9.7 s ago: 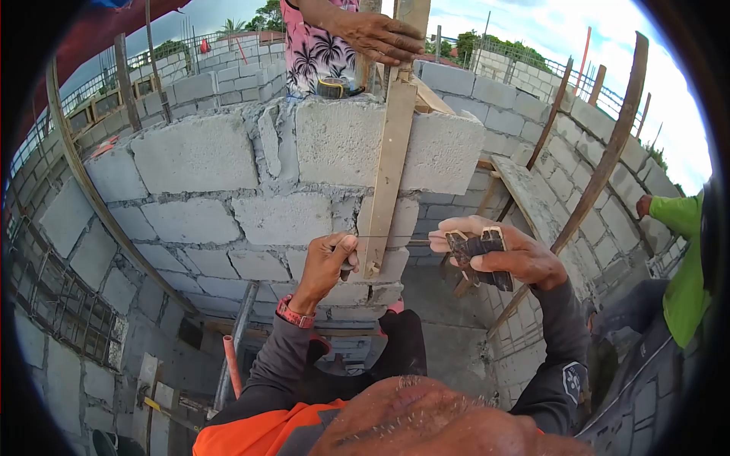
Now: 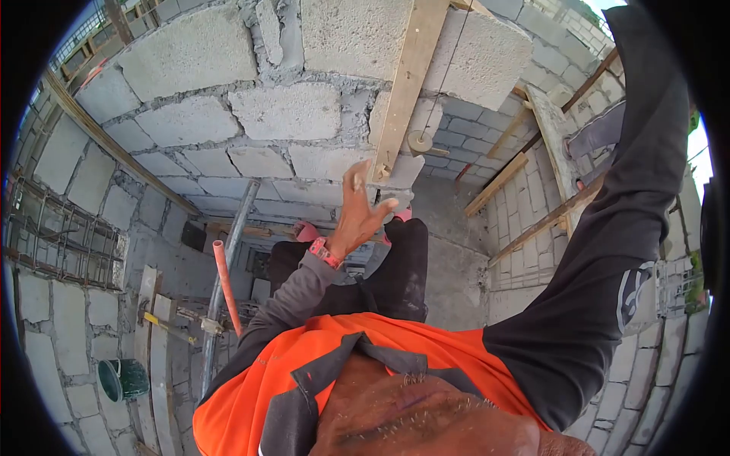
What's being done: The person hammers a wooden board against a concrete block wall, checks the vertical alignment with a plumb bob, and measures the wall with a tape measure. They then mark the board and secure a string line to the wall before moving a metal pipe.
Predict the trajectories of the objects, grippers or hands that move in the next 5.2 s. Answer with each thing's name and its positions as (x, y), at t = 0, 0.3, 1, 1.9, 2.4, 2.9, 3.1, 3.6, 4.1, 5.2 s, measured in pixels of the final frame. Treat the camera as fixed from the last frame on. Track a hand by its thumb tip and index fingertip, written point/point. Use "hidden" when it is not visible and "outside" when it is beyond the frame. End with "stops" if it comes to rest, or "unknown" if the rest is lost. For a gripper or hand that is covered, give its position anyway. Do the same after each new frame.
metal plumb bob: (420, 141) (294, 61) (147, 15) hidden hidden hidden hidden (176, 10) (176, 10) hidden
yellow-handled claw hammer: (161, 324) (161, 324) (161, 324) (161, 324) (161, 324) (161, 324) (161, 324) (138, 329) (98, 285) (343, 209)

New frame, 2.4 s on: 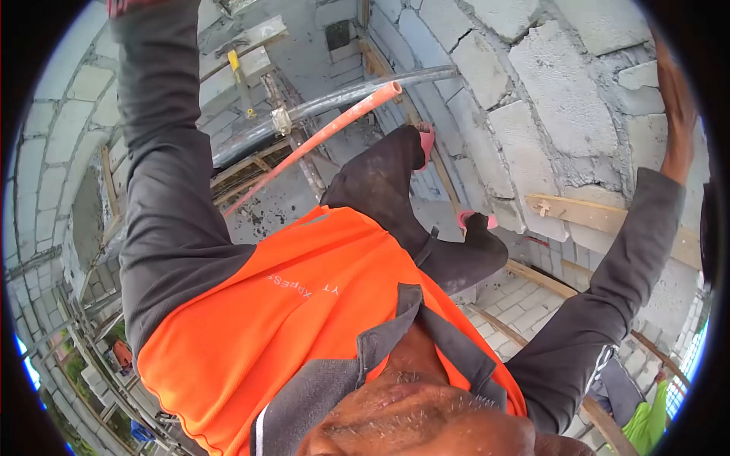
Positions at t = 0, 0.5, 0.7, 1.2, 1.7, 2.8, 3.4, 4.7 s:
yellow-handled claw hammer: (238, 73) (238, 73) (238, 73) (211, 60) outside (500, 195) (499, 205) (496, 210)

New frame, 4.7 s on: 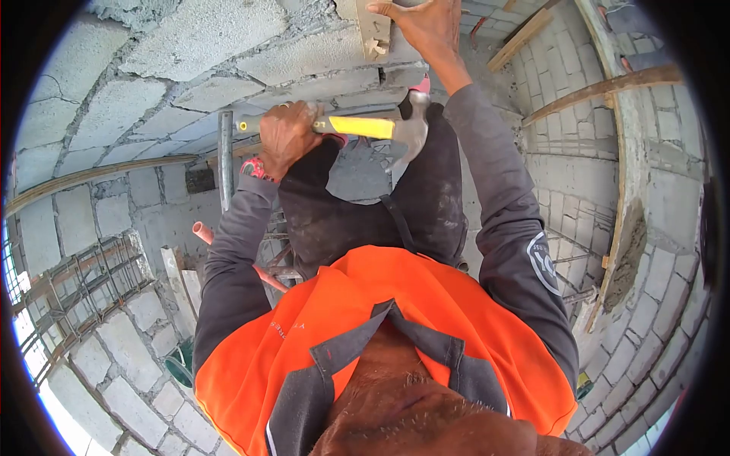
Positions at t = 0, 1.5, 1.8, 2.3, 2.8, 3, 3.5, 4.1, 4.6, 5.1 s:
yellow-handled claw hammer: (351, 125) (330, 83) (327, 84) (340, 185) (318, 202) (316, 202) (311, 204) hidden hidden (162, 293)
yellow and black tape measure: hidden hidden hidden hidden hidden hidden hidden (378, 214) (394, 204) (390, 205)
left hand: (315, 120)/(317, 108) (301, 100)/(293, 94) (303, 95)/(297, 92) (323, 209)/(318, 209) (314, 230)/(307, 231) (312, 231)/(304, 232) (309, 232)/(300, 232) (61, 192)/(87, 162) (47, 344)/(60, 275) (173, 296)/(179, 294)

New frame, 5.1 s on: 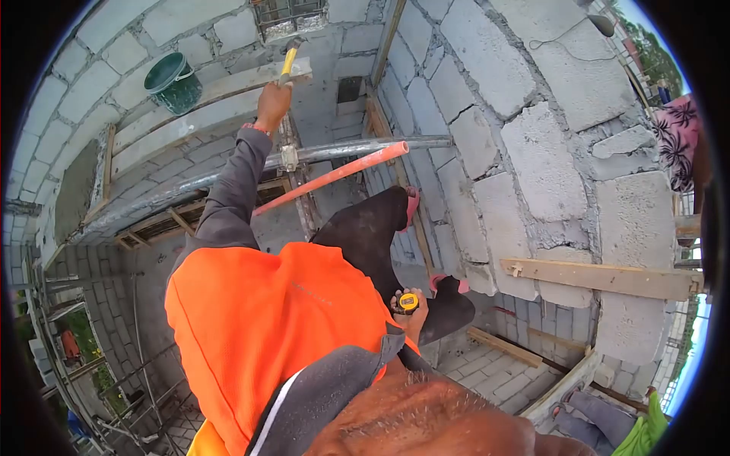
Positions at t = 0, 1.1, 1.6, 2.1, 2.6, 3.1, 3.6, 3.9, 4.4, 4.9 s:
wooden spool of black string: hidden hidden hidden hidden (553, 207) (540, 198) (549, 224) (551, 229) (598, 130) (661, 110)
yellow-handled claw hammer: (287, 66) hidden (314, 103) stops
yellow and black tape measure: (407, 302) (410, 296) (431, 304) (458, 312) (552, 253) (531, 255) (533, 262) (541, 275) (473, 309) (497, 316)
left hand: (290, 83)/(285, 87) (445, 11)/outside unknown

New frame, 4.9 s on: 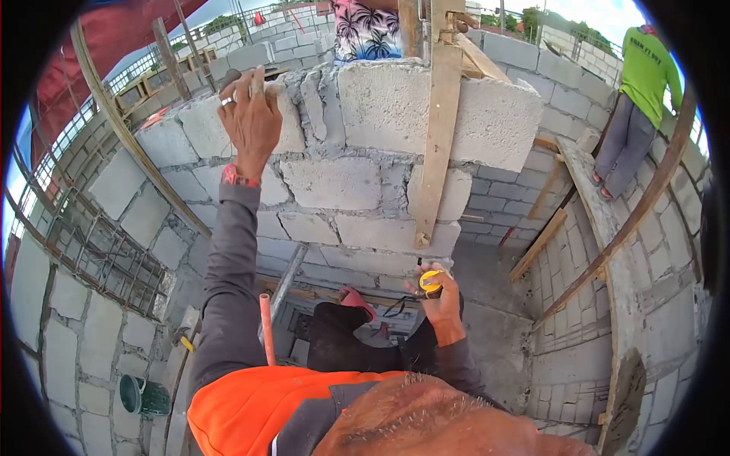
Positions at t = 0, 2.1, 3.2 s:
wooden spool of black string: (266, 75) hidden (307, 72)
yellow and black tape measure: (431, 283) (488, 235) (493, 226)
left hand: (276, 85)/(265, 70) outside (458, 84)/(456, 78)
right hand: (431, 278)/(430, 265) (486, 227)/(483, 224) (488, 217)/(490, 212)

